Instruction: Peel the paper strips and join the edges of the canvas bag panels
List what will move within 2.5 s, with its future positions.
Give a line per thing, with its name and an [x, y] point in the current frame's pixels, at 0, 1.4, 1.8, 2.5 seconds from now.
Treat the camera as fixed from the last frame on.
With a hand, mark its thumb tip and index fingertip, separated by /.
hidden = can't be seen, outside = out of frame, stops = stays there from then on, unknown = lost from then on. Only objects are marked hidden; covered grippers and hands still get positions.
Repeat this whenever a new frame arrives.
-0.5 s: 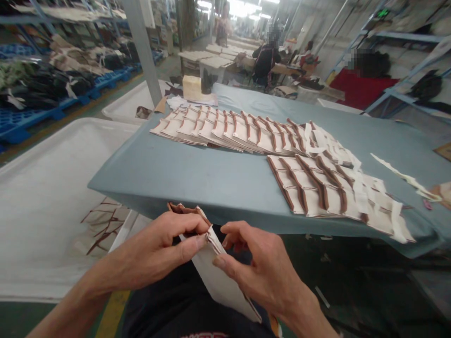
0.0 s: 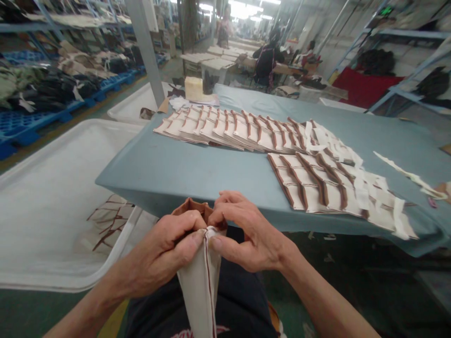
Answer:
cream canvas bag with brown lining: [199, 272] [200, 280] [196, 284] [193, 285]
left hand: [202, 232]/[192, 254] [196, 237]/[190, 253] [197, 238]/[189, 256] [194, 239]/[186, 257]
right hand: [207, 237]/[212, 239] [209, 237]/[212, 242] [209, 240]/[211, 244] [208, 238]/[211, 249]

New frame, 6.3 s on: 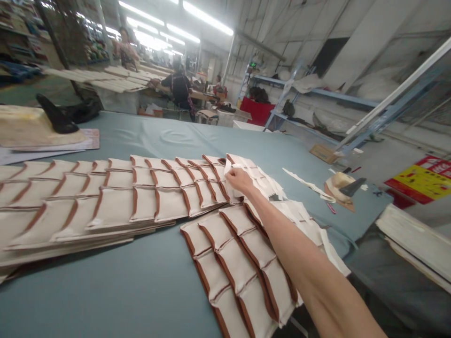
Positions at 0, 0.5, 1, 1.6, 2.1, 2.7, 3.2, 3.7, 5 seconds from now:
white strip: [230, 180] [211, 243] hidden hidden hidden hidden hidden hidden hidden

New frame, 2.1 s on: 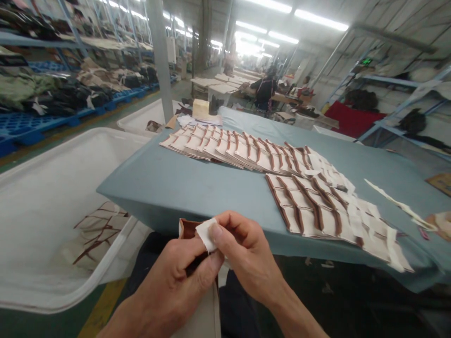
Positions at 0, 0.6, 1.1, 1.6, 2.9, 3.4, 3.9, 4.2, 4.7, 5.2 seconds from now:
cream canvas bag with brown lining: [207, 291] [204, 299] [207, 301] [198, 308] [165, 315] [163, 315] [169, 317] [173, 322] [174, 335] outside
white strip: [211, 240] [223, 244] [226, 257] [218, 252] [177, 278] [168, 278] [171, 279] [171, 284] [178, 297] [181, 309]
right hand: [204, 230]/[203, 240] [230, 230]/[215, 238] [220, 235]/[212, 225] [213, 229]/[218, 232] [173, 261]/[181, 271] [169, 260]/[179, 273] [172, 264]/[181, 275] [162, 274]/[179, 283] [175, 265]/[184, 278] [192, 252]/[195, 268]

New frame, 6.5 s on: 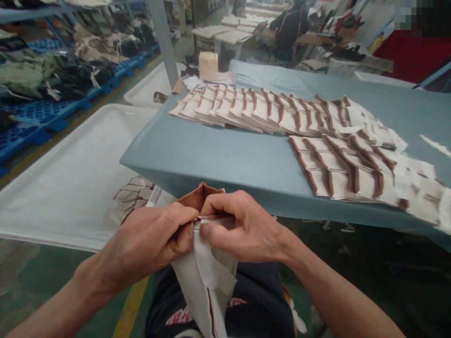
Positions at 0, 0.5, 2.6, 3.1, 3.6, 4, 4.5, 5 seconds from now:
cream canvas bag with brown lining: [203, 268] [214, 259] [221, 260] [213, 250] [258, 265] [255, 250] [282, 247] [277, 255]
white strip: [213, 265] [221, 259] [217, 294] [203, 265] [238, 272] [244, 251] [256, 186] [240, 218]
right hand: [208, 230]/[215, 234] [216, 227]/[228, 229] [236, 241]/[240, 241] [239, 232]/[261, 231] [257, 218]/[286, 214] [277, 204]/[307, 211] [293, 213]/[324, 216] [316, 244]/[330, 237]

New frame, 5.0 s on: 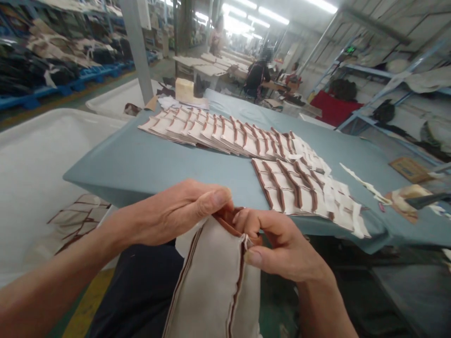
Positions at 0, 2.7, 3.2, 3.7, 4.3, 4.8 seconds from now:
cream canvas bag with brown lining: [215, 277] [196, 229] [204, 222] [208, 255] [199, 276] [190, 284]
right hand: [242, 261]/[262, 252] [184, 273]/[183, 254] [184, 266]/[198, 249] [215, 248]/[226, 253] [195, 256]/[206, 255] [192, 252]/[198, 257]

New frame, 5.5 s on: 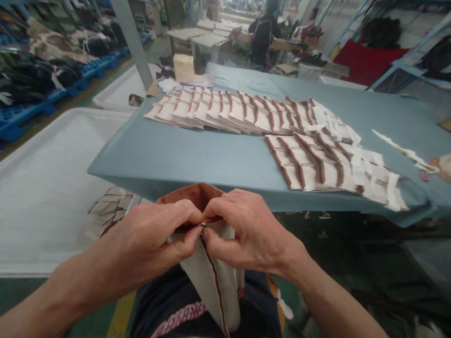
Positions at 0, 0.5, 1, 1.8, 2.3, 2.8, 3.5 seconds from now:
cream canvas bag with brown lining: [210, 263] [208, 250] [213, 248] [219, 256] [208, 262] [213, 263] [209, 266]
left hand: [188, 225]/[197, 234] [194, 221]/[187, 241] [196, 222]/[198, 236] [212, 241]/[172, 260] [183, 246]/[179, 230] [200, 228]/[199, 237] [201, 230]/[199, 245]
right hand: [210, 229]/[210, 233] [206, 231]/[212, 228] [217, 225]/[221, 229] [206, 257]/[225, 229] [200, 271]/[229, 242] [197, 255]/[230, 236] [218, 232]/[225, 242]

